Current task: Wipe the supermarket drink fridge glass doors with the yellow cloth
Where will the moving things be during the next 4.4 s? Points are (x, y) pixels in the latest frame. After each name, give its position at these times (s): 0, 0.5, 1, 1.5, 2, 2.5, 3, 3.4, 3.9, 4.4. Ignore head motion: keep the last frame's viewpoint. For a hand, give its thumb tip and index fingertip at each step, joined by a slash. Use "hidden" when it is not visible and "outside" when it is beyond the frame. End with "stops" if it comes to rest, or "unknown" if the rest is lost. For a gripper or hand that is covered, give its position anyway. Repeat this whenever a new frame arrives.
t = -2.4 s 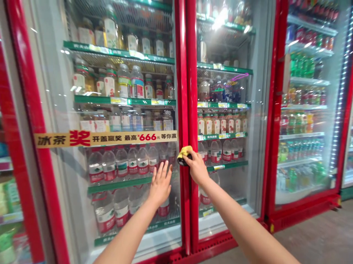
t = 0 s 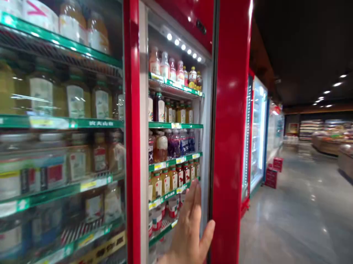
yellow and black cloth: (248, 235) outside (337, 79) (325, 62) (326, 15) outside (310, 22) (317, 21) (293, 36) (268, 49)
red-framed glass fridge door: (231, 139) (257, 119) (285, 99) (266, 94) (248, 91) (247, 91) (248, 90) (247, 92) (246, 94) (246, 95)

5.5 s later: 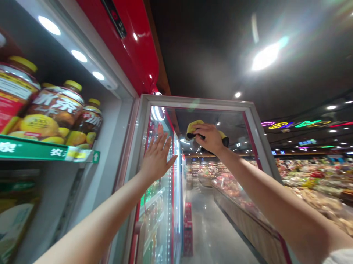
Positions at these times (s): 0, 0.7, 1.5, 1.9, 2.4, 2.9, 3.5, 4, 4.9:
yellow and black cloth: (202, 131) (175, 122) (166, 116) (156, 123) (159, 119) (163, 133) (165, 132) (187, 126) (258, 114)
red-framed glass fridge door: (203, 187) (207, 186) (212, 184) (222, 177) (220, 182) (219, 190) (206, 194) (203, 193) (207, 191)
left hand: (176, 155)/(173, 137) (165, 159)/(163, 142) (163, 159)/(162, 144) (160, 160)/(160, 144) (140, 166)/(145, 157) (129, 154)/(135, 144) (139, 144)/(141, 128) (162, 139)/(161, 124) (206, 140)/(204, 123)
right hand: (193, 133)/(188, 132) (165, 126)/(159, 121) (155, 119)/(150, 116) (144, 129)/(131, 129) (143, 120)/(137, 115) (145, 140)/(140, 138) (155, 135)/(147, 128) (179, 129)/(173, 122) (242, 117)/(239, 104)

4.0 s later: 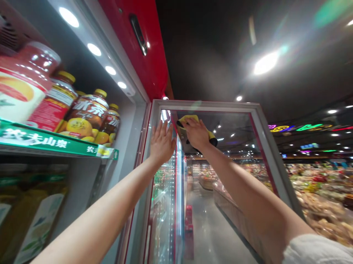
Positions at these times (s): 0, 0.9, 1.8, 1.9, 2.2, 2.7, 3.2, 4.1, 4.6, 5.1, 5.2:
yellow and black cloth: (195, 128) (259, 118) (284, 121) (288, 127) (298, 127) (300, 128) (281, 134) (237, 135) (211, 133) (187, 142) (183, 149)
red-framed glass fridge door: (211, 187) (215, 185) (210, 178) (211, 177) (210, 173) (209, 175) (214, 181) (218, 197) (222, 199) (227, 200) (227, 200)
left hand: (173, 139)/(172, 125) (213, 141)/(211, 125) (233, 139)/(230, 124) (233, 139)/(230, 124) (235, 143)/(235, 126) (231, 144)/(232, 127) (212, 149)/(212, 132) (188, 162)/(189, 146) (177, 166)/(177, 150) (167, 174)/(166, 157) (166, 175)/(163, 158)
right hand: (188, 131)/(182, 124) (245, 120)/(242, 109) (274, 119)/(264, 107) (279, 125)/(265, 114) (284, 127)/(269, 118) (283, 125)/(271, 114) (266, 131)/(257, 118) (225, 133)/(219, 126) (200, 135)/(195, 130) (179, 145)/(171, 140) (174, 155)/(165, 153)

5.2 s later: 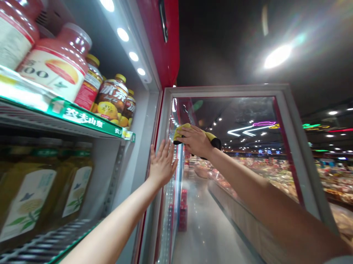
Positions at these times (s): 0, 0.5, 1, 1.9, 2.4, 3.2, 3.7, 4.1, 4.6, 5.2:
yellow and black cloth: (193, 137) (186, 130) (181, 152) (199, 152) (232, 145) (236, 143) (257, 146) (266, 152) (267, 145) (260, 151)
red-framed glass fridge door: (228, 180) (228, 174) (231, 178) (229, 179) (227, 180) (219, 177) (215, 171) (211, 161) (212, 156) (208, 160)
left hand: (176, 158)/(175, 143) (172, 161)/(170, 145) (158, 160)/(154, 141) (175, 152)/(174, 135) (197, 151)/(197, 134) (213, 150)/(213, 135) (231, 154)/(232, 140) (236, 153)/(237, 141) (235, 151)/(234, 142) (231, 153)/(233, 141)
right hand: (184, 141)/(176, 139) (177, 126)/(167, 121) (169, 156)/(159, 153) (188, 155)/(179, 149) (220, 147)/(211, 143) (225, 143)/(220, 133) (244, 142)/(244, 131) (258, 149)/(251, 137) (260, 142)/(253, 134) (253, 150)/(245, 142)

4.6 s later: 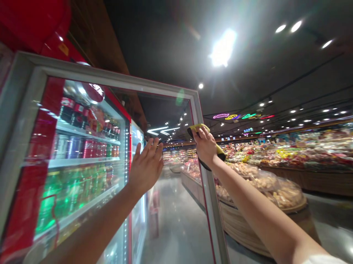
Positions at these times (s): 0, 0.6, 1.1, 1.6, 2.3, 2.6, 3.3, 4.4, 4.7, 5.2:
yellow and black cloth: (204, 142) (199, 150) (189, 150) (184, 148) (163, 170) (161, 155) (142, 179) (87, 181) (72, 197) (35, 203)
red-framed glass fridge door: (124, 172) (119, 181) (123, 185) (123, 192) (134, 201) (127, 199) (119, 222) (129, 217) (133, 220) (134, 219)
left hand: (162, 158)/(164, 144) (161, 160)/(164, 144) (145, 175)/(149, 155) (133, 182)/(135, 161) (119, 197)/(123, 174) (101, 206)/(104, 183) (74, 226)/(79, 199) outside outside outside
right hand: (197, 139)/(191, 130) (192, 150)/(185, 141) (183, 147)/(181, 135) (177, 143)/(175, 132) (156, 173)/(144, 167) (151, 150)/(146, 141) (132, 179)/(118, 174) (67, 189)/(39, 180) (37, 205)/(8, 201) (6, 198)/outside

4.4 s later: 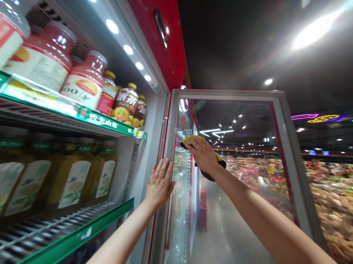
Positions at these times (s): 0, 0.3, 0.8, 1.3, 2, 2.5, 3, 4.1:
yellow and black cloth: (201, 153) (195, 159) (188, 156) (186, 138) (188, 178) (189, 163) (199, 138) (208, 166)
red-framed glass fridge door: (231, 180) (233, 183) (237, 181) (235, 171) (238, 181) (239, 182) (236, 181) (235, 185)
left hand: (172, 180)/(173, 162) (171, 182)/(170, 165) (166, 182)/(165, 163) (167, 146)/(170, 130) (164, 195)/(168, 176) (170, 183)/(170, 164) (178, 169)/(179, 152) (189, 167)/(190, 150)
right hand: (192, 155)/(183, 147) (184, 158)/(175, 153) (180, 151)/(171, 145) (172, 133)/(166, 130) (176, 181)/(166, 176) (179, 164)/(174, 155) (188, 139)/(186, 131) (200, 163)/(192, 156)

